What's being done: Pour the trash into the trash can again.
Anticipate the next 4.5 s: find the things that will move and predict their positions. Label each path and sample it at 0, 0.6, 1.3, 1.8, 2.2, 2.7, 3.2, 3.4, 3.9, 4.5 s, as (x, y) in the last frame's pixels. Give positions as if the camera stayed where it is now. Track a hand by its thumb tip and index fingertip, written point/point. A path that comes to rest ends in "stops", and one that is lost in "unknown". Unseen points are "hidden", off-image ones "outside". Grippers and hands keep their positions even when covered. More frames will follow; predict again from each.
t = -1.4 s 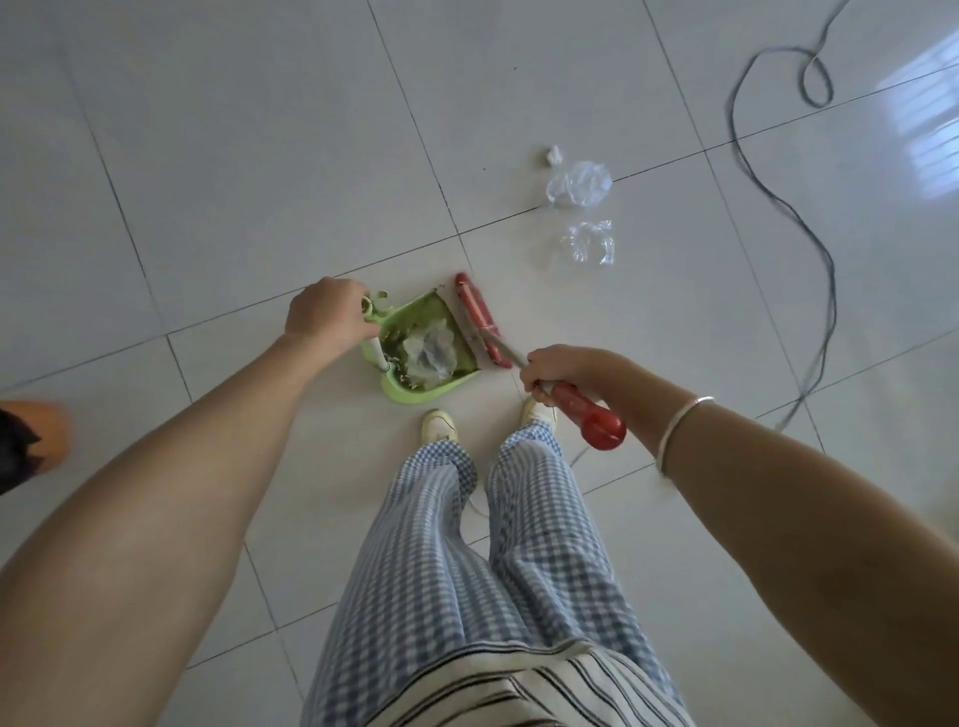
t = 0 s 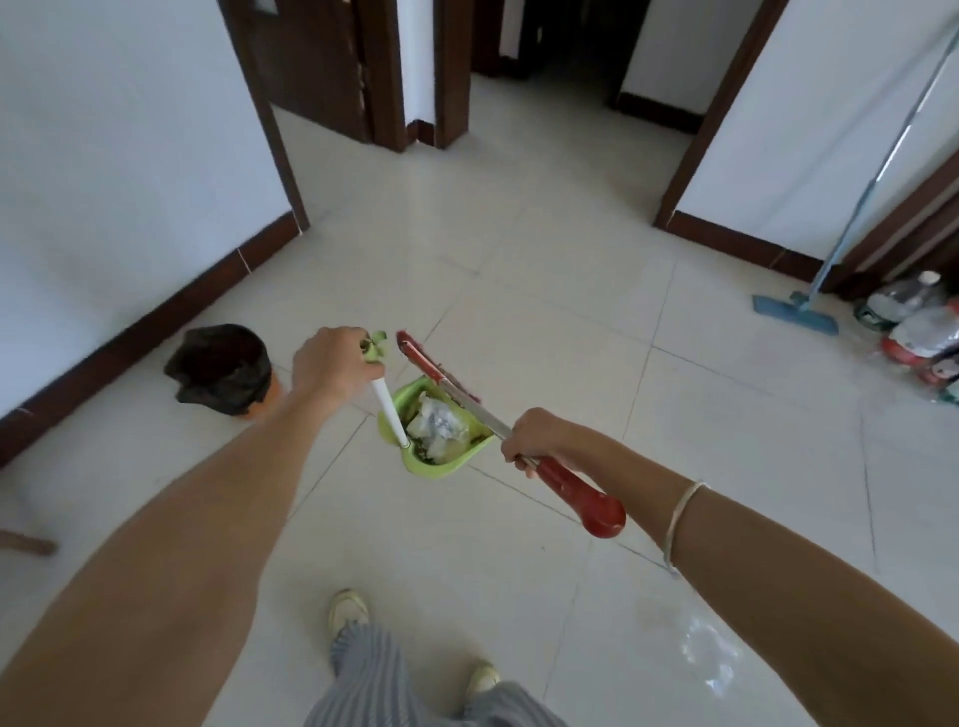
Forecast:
red broom with metal shaft: (482, 415) (214, 269) (184, 218) (200, 212) (207, 209) (217, 208) (223, 208) (223, 211) (228, 199) (277, 223)
green long-handled dustpan: (435, 429) (138, 288) (73, 223) (91, 217) (84, 200) (85, 188) (85, 172) (89, 174) (102, 159) (190, 228)
clump of tissue and plastic scraps: (437, 427) (171, 301) (108, 257) (140, 252) (170, 254) (192, 263) (192, 263) (192, 263) (192, 263) hidden
left hand: (376, 365)/(365, 362) (60, 202)/(29, 191) (54, 156)/(43, 149) (107, 155)/(109, 154) (141, 170)/(148, 169) (168, 167)/(184, 174) (169, 151)/(182, 156) (184, 159)/(196, 164) (178, 128)/(189, 133) (283, 136)/(289, 131)
right hand: (512, 456)/(514, 455) (263, 302)/(256, 298) (228, 233)/(227, 243) (232, 228)/(233, 233) (238, 232)/(236, 216) (247, 229)/(242, 211) (253, 231)/(251, 218) (252, 234)/(248, 220) (258, 227)/(255, 214) (282, 244)/(292, 246)

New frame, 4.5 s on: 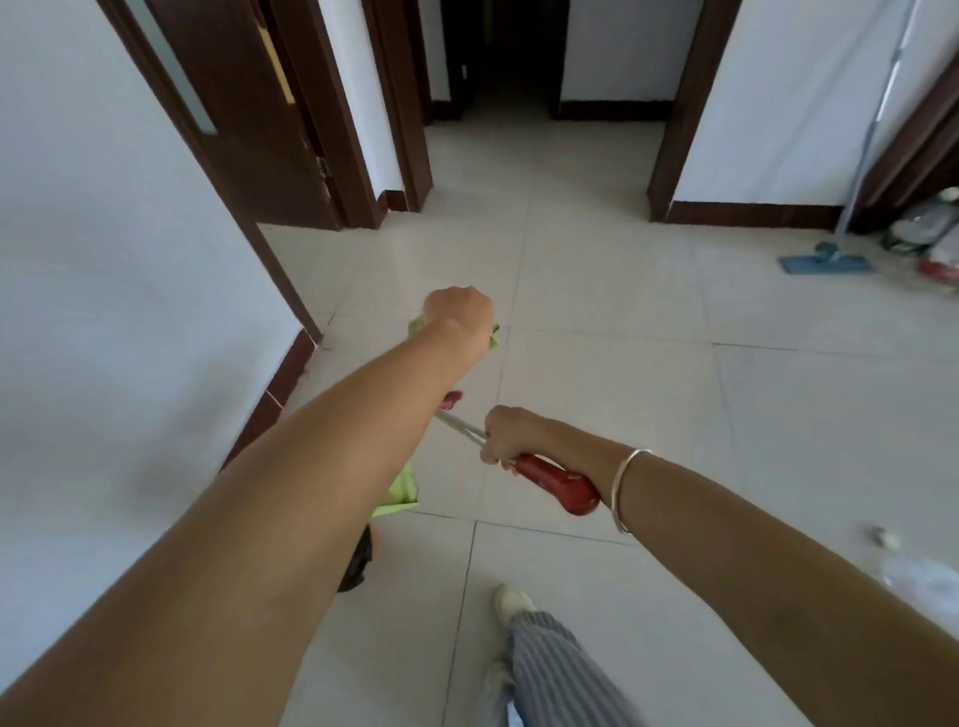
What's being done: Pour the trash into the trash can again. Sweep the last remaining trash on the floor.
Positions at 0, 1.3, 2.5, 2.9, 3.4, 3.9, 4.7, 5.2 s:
red broom with metal shaft: (468, 429) outside outside (871, 646) (884, 650) (817, 666) (770, 561) (810, 645)
green long-handled dustpan: (399, 489) (855, 641) (777, 600) (735, 593) (734, 593) (727, 603) (677, 551) (691, 556)
left hand: (470, 337)/(464, 324) (842, 591)/(825, 570) (735, 546)/(732, 537) (698, 544)/(697, 533) (714, 551)/(702, 533) (702, 555)/(689, 539) (657, 522)/(637, 504) (666, 514)/(654, 502)
right hand: (490, 455)/(490, 448) outside outside (889, 689)/(903, 698) (906, 707)/(921, 713) outside (807, 614)/(801, 618) (911, 723)/(867, 695)

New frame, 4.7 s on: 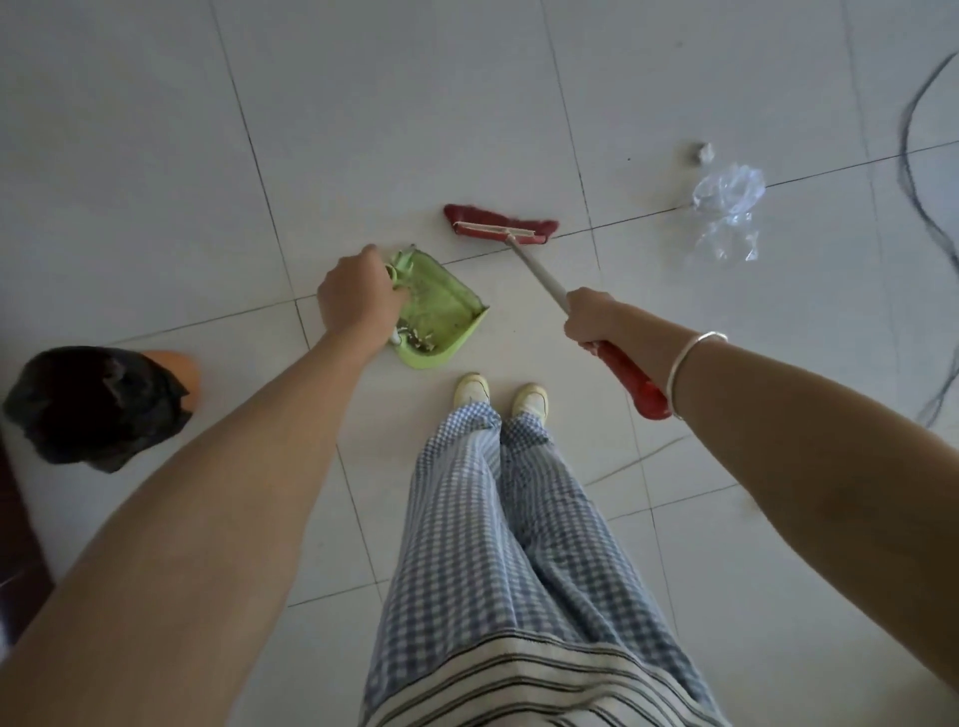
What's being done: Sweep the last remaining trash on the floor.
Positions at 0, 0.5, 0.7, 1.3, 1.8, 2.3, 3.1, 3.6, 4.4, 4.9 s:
red broom with metal shaft: (542, 276) (575, 357) (645, 326) outside outside outside outside (951, 188) (843, 171) (924, 46)
green long-handled dustpan: (435, 310) (445, 315) (514, 292) (845, 195) (937, 174) (928, 196) (889, 215) (815, 233) (728, 216) (804, 105)
crumpled white plastic bag: (728, 190) (728, 190) (728, 190) (728, 190) (735, 206) (675, 253) (647, 281) (595, 270) (560, 252) (573, 192)
clear plastic wrapper: (730, 240) (730, 240) (730, 240) (730, 240) (756, 240) (715, 275) (731, 300) (679, 265) (620, 235) (668, 139)
small white paper wad: (704, 153) (704, 153) (704, 153) hidden hidden hidden (677, 224) (615, 227) (559, 220) (570, 158)
left hand: (401, 285)/(374, 268) (401, 276)/(386, 263) (473, 249)/(458, 234) (828, 165)/(811, 148) (923, 156)/(901, 143) (911, 154)/(892, 139) (865, 202)/(854, 185) (798, 194)/(788, 180) (689, 198)/(673, 185) (747, 107)/(730, 100)
right hand: (576, 325)/(574, 326) (651, 403)/(624, 380) (707, 382)/(679, 373) outside outside outside outside (958, 230)/outside (867, 204)/(894, 204) (933, 96)/outside

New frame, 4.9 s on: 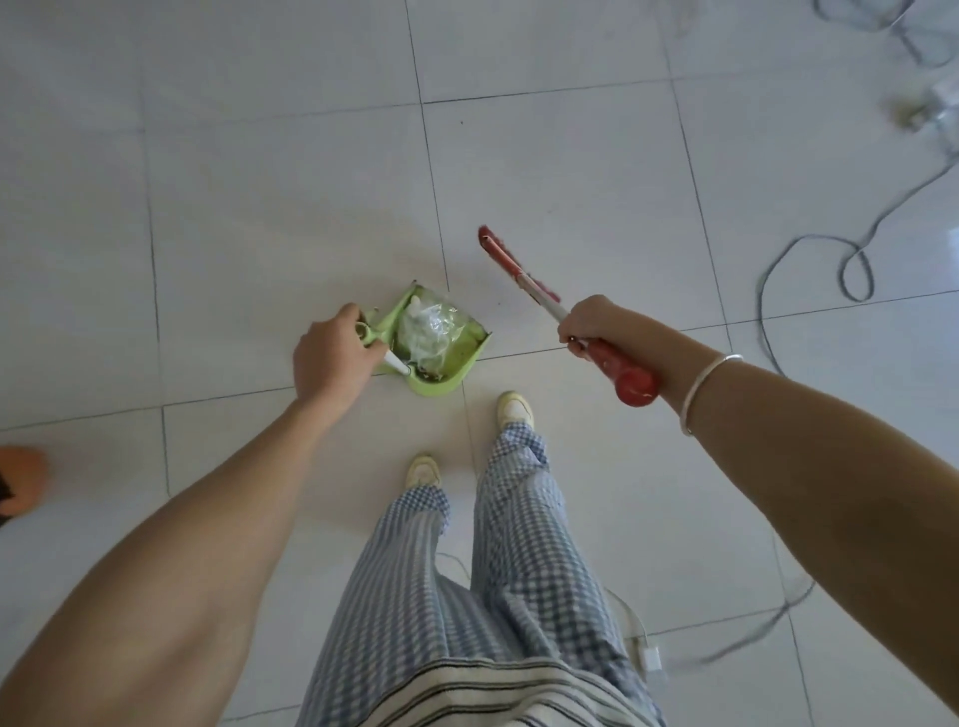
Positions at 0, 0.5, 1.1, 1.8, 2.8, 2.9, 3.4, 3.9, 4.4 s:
red broom with metal shaft: (545, 300) (619, 179) (589, 254) (438, 344) (428, 157) (429, 171) (397, 217) (282, 409) (281, 482)
green long-handled dustpan: (437, 340) (530, 181) (453, 176) (253, 301) (276, 189) (279, 182) (213, 203) (71, 332) (38, 445)
crumpled white plastic bag: (429, 333) (518, 179) (439, 177) (250, 295) (269, 193) (272, 187) (214, 205) (87, 325) (56, 428)
clear plastic wrapper: (436, 321) (527, 176) (495, 120) (375, 185) (393, 128) (389, 129) (320, 203) (172, 385) (179, 483)
small white paper wad: (414, 307) (509, 152) (423, 147) (217, 274) (242, 167) (244, 160) (173, 180) (29, 306) outside
left hand: (374, 341)/(359, 334) (466, 229)/(450, 227) (373, 244)/(356, 251) (158, 360)/(145, 359) (214, 243)/(200, 253) (213, 236)/(202, 246) (143, 244)/(131, 250) (3, 357)/outside outside
right hand: (568, 337)/(574, 331) (632, 208)/(629, 211) (618, 277)/(614, 281) (468, 382)/(461, 384) (453, 185)/(452, 189) (451, 198)/(451, 201) (434, 252)/(425, 245) (310, 443)/(309, 441) (307, 520)/(307, 515)

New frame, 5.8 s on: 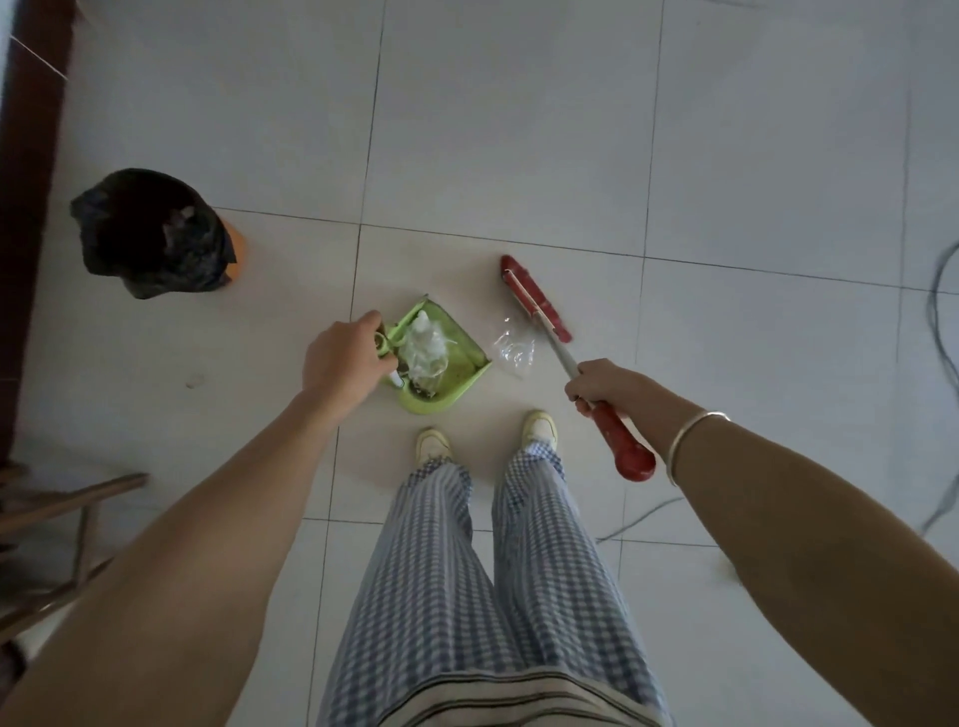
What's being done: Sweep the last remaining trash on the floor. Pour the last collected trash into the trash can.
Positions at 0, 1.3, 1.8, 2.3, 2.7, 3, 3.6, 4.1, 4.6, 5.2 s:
red broom with metal shaft: (560, 351) (459, 380) (373, 349) (225, 179) outside outside outside outside outside outside
green long-handled dustpan: (435, 357) (406, 375) (331, 357) (175, 220) outside outside outside outside outside outside
crumpled white plastic bag: (424, 351) (430, 359) (394, 319) (306, 205) (172, 154) (66, 190) (70, 242) (87, 230) (101, 243) (164, 223)
clear plastic wrapper: (514, 346) (428, 367) (364, 336) (240, 201) (42, 78) outside outside outside (15, 129) (143, 115)
small white paper wad: (421, 322) hidden hidden hidden hidden hidden hidden hidden hidden outside
left hand: (385, 353)/(372, 338) (370, 373)/(359, 354) (279, 334)/(262, 320) (72, 181)/(35, 182) outside outside outside outside outside outside
right hand: (578, 396)/(572, 392) (476, 415)/(477, 411) (407, 371)/(397, 377) (287, 213)/(278, 215) outside outside outside outside outside outside

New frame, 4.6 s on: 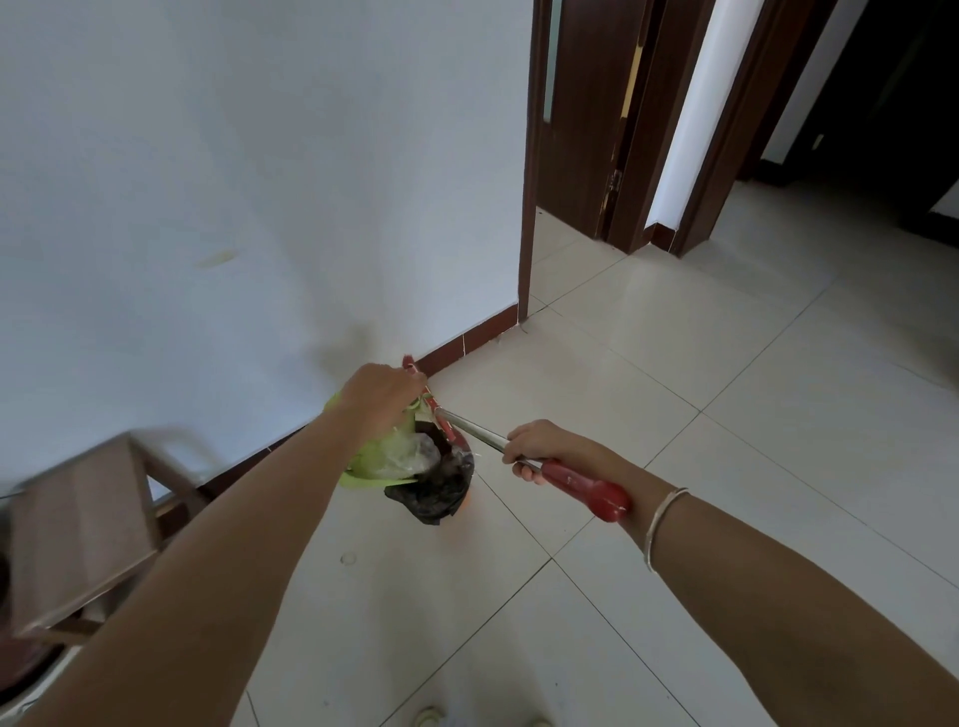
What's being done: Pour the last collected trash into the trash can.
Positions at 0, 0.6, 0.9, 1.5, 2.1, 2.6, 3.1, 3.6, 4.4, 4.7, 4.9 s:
red broom with metal shaft: (482, 435) (490, 433) (502, 439) (527, 449) (587, 458) (582, 478) (549, 506) (553, 634) outside outside outside
green long-handled dustpan: (381, 447) (369, 421) (390, 430) (420, 441) (562, 519) (559, 553) (497, 583) (433, 665) outside outside outside
crumpled white plastic bag: (402, 453) (440, 466) stops
clear plastic wrapper: (450, 457) (507, 485) (528, 486) (528, 486) (528, 486) (528, 486) (511, 493) (495, 615) outside outside outside
small white paper wad: hidden (401, 404) (427, 421) hidden hidden hidden hidden hidden hidden hidden hidden
left hand: (397, 392)/(406, 374) (408, 445)/(433, 431) (423, 481)/(448, 465) (416, 392)/(414, 373) (514, 423)/(495, 409) (504, 524)/(489, 521) (453, 594)/(439, 594) (356, 693)/(340, 691) outside outside outside
right hand: (506, 456)/(513, 459) (517, 457)/(520, 459) (528, 464)/(528, 465) (553, 472)/(558, 474) (610, 485)/(612, 486) (602, 503)/(603, 502) (573, 526)/(575, 535) (588, 671)/(586, 665) outside outside outside

